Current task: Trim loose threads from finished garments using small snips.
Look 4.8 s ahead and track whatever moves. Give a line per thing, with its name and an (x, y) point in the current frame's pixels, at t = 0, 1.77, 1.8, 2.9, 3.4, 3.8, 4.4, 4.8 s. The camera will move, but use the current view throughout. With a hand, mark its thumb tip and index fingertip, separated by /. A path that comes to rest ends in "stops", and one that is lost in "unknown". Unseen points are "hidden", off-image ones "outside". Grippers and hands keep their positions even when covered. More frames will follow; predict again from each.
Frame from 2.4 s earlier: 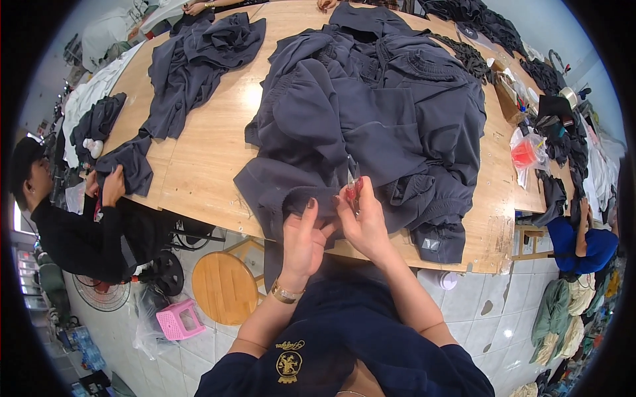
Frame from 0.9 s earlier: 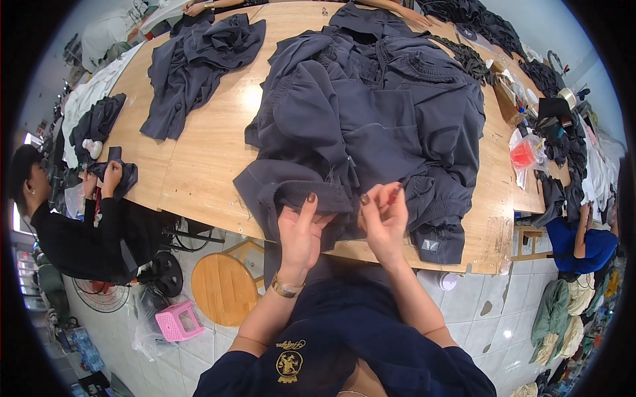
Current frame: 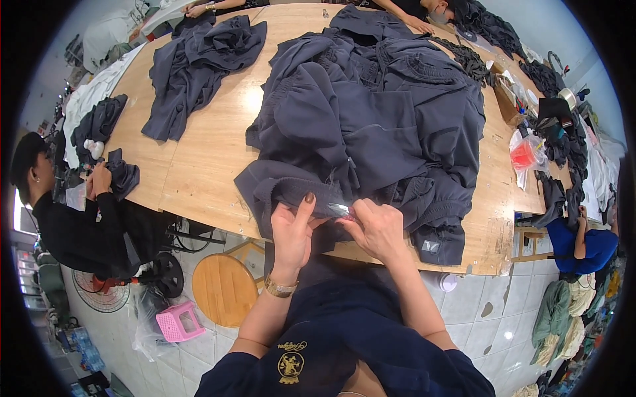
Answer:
red-handled thread snips: (347, 212) (365, 205) (364, 205) (355, 222) (346, 226) (342, 223) (359, 201) (358, 196)
left hand: (309, 197)/(312, 188) (320, 217)/(315, 194) (320, 217)/(315, 195) (324, 217)/(319, 207) (320, 223)/(317, 208) (325, 226)/(320, 207) (319, 218)/(318, 206) (320, 213)/(322, 204)
right hand: (339, 222)/(359, 217) (349, 211)/(363, 211) (349, 212)/(362, 212) (341, 231)/(349, 228) (341, 234)/(357, 231) (340, 232)/(355, 230) (344, 209)/(350, 212) (347, 206)/(349, 202)

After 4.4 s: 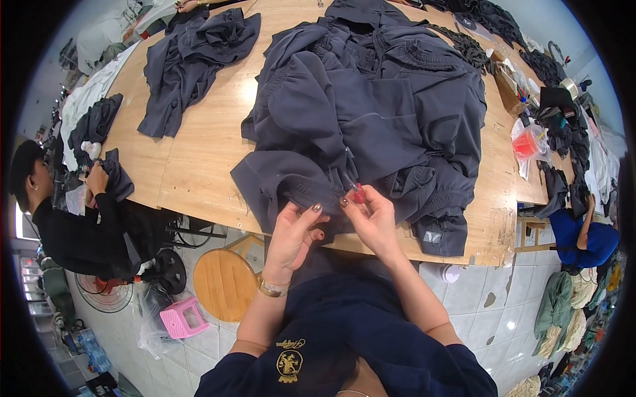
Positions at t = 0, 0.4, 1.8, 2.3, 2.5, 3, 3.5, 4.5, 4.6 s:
red-handled thread snips: (358, 193) (357, 187) (354, 204) (349, 205) (348, 205) (354, 192) (352, 214) (345, 205) (345, 205)
left hand: (317, 210)/(315, 198) (317, 205)/(320, 196) (304, 193)/(311, 187) (307, 195)/(317, 192) (309, 196)/(318, 194) (308, 196)/(318, 189) (290, 188)/(298, 182) (297, 192)/(305, 185) (298, 192)/(305, 185)
right hand: (343, 201)/(349, 204) (346, 197)/(348, 193) (342, 213)/(364, 207) (342, 217)/(362, 210) (341, 216)/(362, 210) (335, 202)/(347, 204) (339, 228)/(350, 220) (335, 217)/(357, 210) (334, 218)/(358, 209)

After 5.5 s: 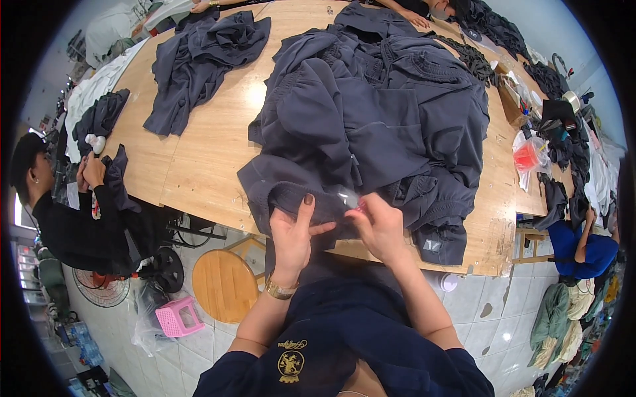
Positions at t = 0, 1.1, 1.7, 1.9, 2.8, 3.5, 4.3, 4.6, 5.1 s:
red-handled thread snips: (356, 203) (355, 200) (357, 194) (353, 193) (365, 193) (366, 204) (349, 209) (348, 209) (354, 196)
left hand: (310, 198)/(313, 192) (318, 202)/(322, 190) (327, 208)/(328, 195) (328, 211)/(329, 198) (321, 201)/(324, 190) (305, 192)/(315, 185) (310, 198)/(314, 192) (308, 197)/(315, 192) (313, 197)/(318, 190)
right hand: (344, 213)/(360, 209) (343, 204)/(343, 199) (345, 202)/(343, 202) (345, 201)/(346, 199) (350, 208)/(348, 209) (354, 215)/(359, 213) (340, 220)/(360, 213) (340, 219)/(360, 213) (335, 208)/(352, 196)

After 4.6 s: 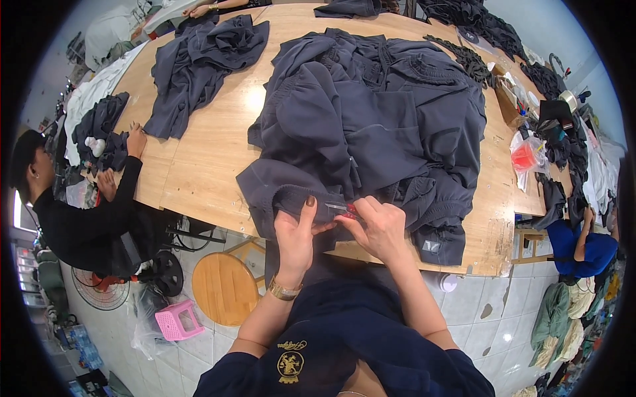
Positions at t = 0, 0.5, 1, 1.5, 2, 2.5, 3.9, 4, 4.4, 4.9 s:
red-handled thread snips: (348, 210) (353, 197) (360, 193) (370, 184) (363, 210) (347, 210) (342, 196) (351, 196) (362, 203) (352, 228)
right hand: (339, 220)/(359, 214) (335, 209)/(351, 198) (344, 194)/(352, 191) (357, 189)/(359, 187) (345, 214)/(348, 214) (339, 220)/(357, 215) (336, 202)/(341, 197) (344, 199)/(345, 195) (343, 199)/(346, 192) (346, 220)/(347, 209)

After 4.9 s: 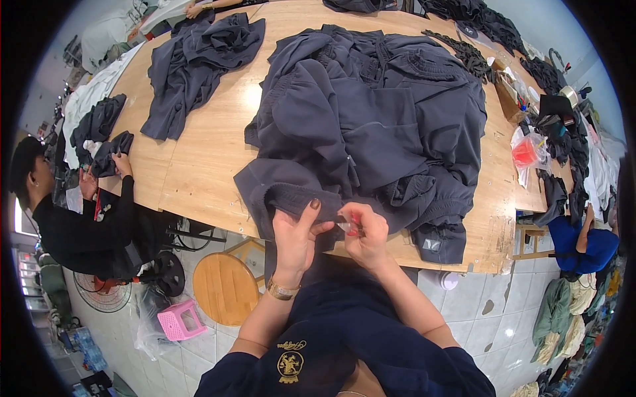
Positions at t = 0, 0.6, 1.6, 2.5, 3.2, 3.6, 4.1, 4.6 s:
red-handled thread snips: (351, 228) (344, 210) (383, 180) (345, 213) (354, 201) (335, 221) (342, 210) (340, 239)
left hand: (313, 201)/(310, 190) (301, 197)/(301, 189) (299, 199)/(307, 190) (300, 202)/(298, 187) (303, 209)/(300, 187) (315, 211)/(307, 191) (308, 206)/(301, 182) (302, 204)/(296, 181)
right hand: (345, 220)/(345, 209) (336, 220)/(352, 216) (362, 180)/(364, 189) (338, 222)/(354, 219) (343, 210)/(353, 208) (341, 213)/(333, 203) (334, 213)/(335, 191) (332, 243)/(336, 229)

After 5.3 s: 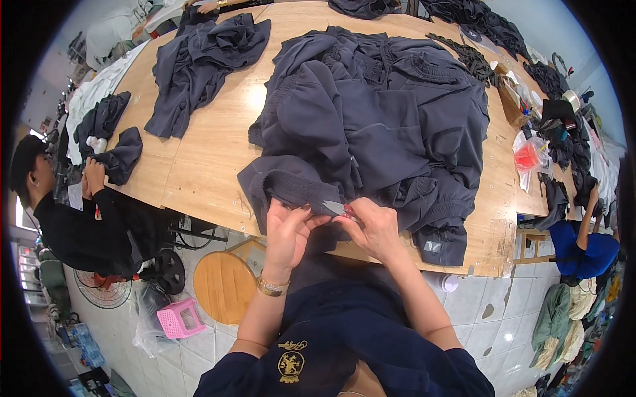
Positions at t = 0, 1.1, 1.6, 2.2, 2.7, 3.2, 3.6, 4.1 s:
red-handled thread snips: (343, 210) (334, 204) (354, 205) (334, 232) (350, 227) (337, 227) stops
left hand: (306, 207)/(301, 182) (308, 214)/(307, 186) (324, 214)/(313, 188) (320, 221)/(311, 197) (311, 223)/(299, 196) (309, 226)/(296, 196) (307, 227)/(293, 196) (309, 229)/(290, 195)
right hand: (335, 221)/(353, 215) (328, 212)/(344, 208) (339, 217)/(344, 219) (329, 239)/(334, 228) (339, 236)/(352, 230) (330, 236)/(346, 232) stops

